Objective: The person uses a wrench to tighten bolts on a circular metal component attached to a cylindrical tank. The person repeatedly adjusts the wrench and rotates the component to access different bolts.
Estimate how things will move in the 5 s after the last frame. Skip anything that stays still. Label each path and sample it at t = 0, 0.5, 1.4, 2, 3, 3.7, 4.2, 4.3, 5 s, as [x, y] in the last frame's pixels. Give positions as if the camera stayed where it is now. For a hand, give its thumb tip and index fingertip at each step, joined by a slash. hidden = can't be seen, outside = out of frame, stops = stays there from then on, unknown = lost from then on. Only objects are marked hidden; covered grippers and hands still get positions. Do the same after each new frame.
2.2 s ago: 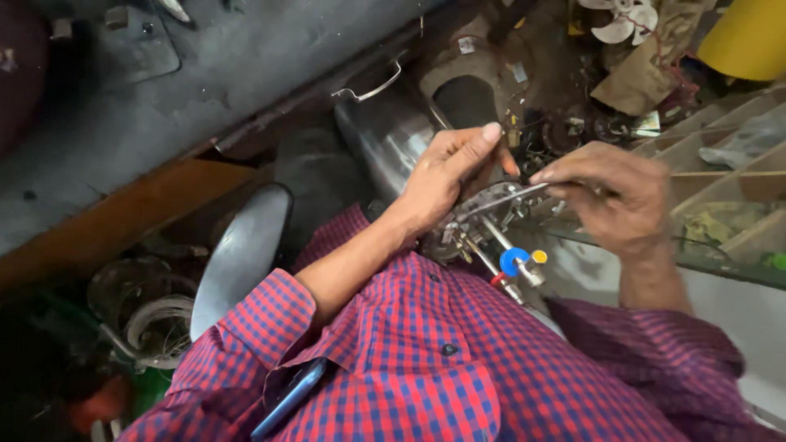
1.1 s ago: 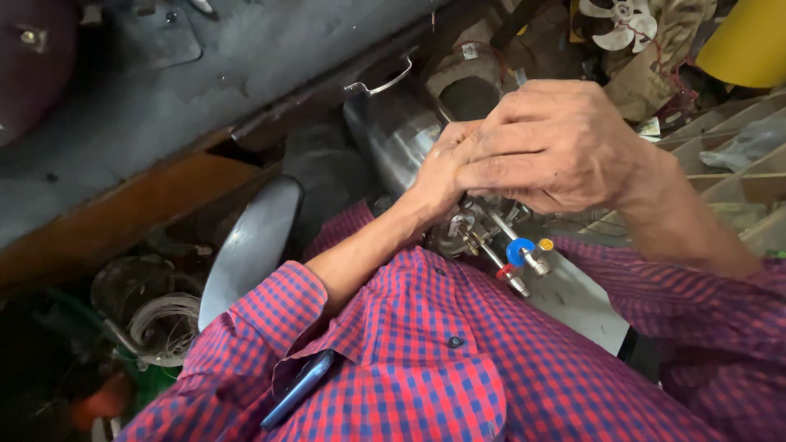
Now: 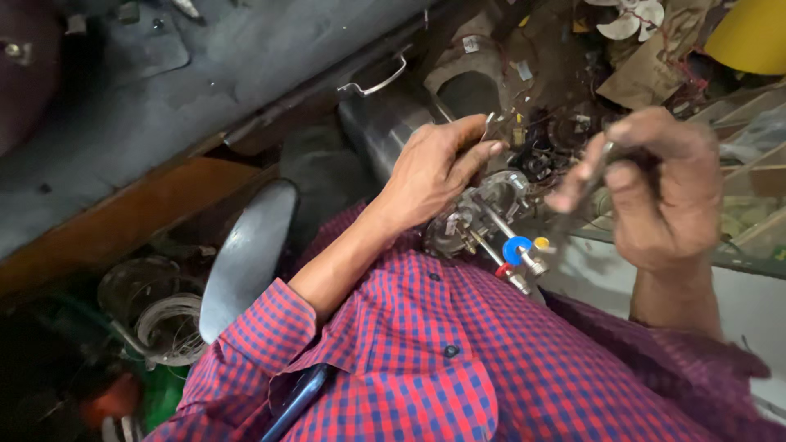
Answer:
steel cylindrical tank with circular flange and pipes: [464, 206] [463, 193] [466, 179] [473, 173] [454, 201] [453, 200] [451, 202] [454, 201] [463, 209]
long steel wrench: [580, 196] [559, 205] [583, 165] hidden hidden [464, 135] [452, 149] [454, 148] [487, 164]
small open-ended steel wrench: [485, 133] [419, 153] [441, 131] [451, 118] [477, 109] [447, 155] [447, 161] [449, 161] [496, 105]
left hand: [496, 146]/[494, 147] [435, 147]/[441, 152] [452, 118]/[445, 133] [447, 130]/[448, 127] [484, 119]/[496, 125] [470, 102]/[480, 120] [473, 125]/[490, 118] [478, 119]/[496, 114] [498, 108]/[525, 132]
right hand: [619, 175]/[600, 149] [510, 249]/[510, 209] [537, 205]/[534, 182] [548, 180]/[533, 174] [578, 214]/[523, 223] [470, 136]/[458, 79] [457, 154]/[442, 117] [452, 152]/[443, 121] [489, 139]/[491, 120]

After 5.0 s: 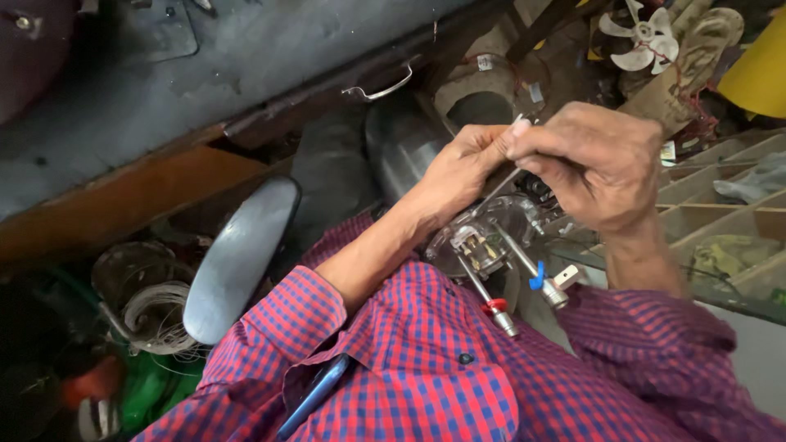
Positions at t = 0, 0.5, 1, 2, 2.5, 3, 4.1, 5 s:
long steel wrench: [507, 180] [515, 187] [507, 193] [507, 184] [508, 197] [502, 194] [510, 174] [512, 181]
small open-ended steel wrench: [515, 126] [520, 132] [493, 144] hidden hidden hidden hidden hidden
left hand: [517, 130]/[539, 155] [527, 142]/[529, 165] [504, 151]/[509, 171] [532, 165]/[534, 150] [531, 188]/[544, 171] [534, 195]/[524, 185] [534, 172]/[561, 139] [533, 167]/[562, 99]
right hand: [512, 156]/[515, 139] [521, 168]/[528, 154] [511, 184]/[515, 162] [513, 187]/[524, 157] [509, 185]/[518, 156] [504, 177]/[513, 149] [507, 179]/[518, 140] [510, 176]/[518, 135]

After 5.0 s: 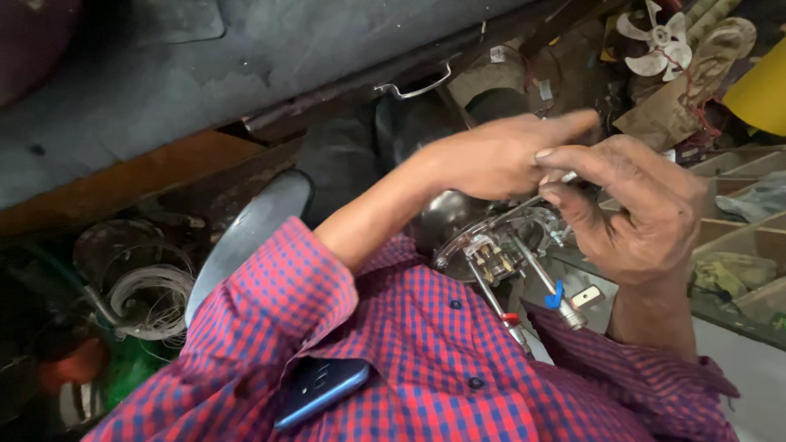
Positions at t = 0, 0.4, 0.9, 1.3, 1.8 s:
steel cylindrical tank with circular flange and pipes: [483, 223] [486, 228] [484, 232] [486, 229] [496, 236]
long steel wrench: [540, 194] [543, 194] [530, 202] [525, 200] [556, 211]
left hand: [555, 182]/[594, 116] [547, 171]/[551, 142] [562, 127]/[547, 171] [561, 118]/[552, 154] [554, 138]/[564, 178]
right hand: [539, 189]/[552, 148] [539, 189]/[553, 152] [528, 198]/[545, 169] [534, 205]/[539, 182] [560, 207]/[566, 185]

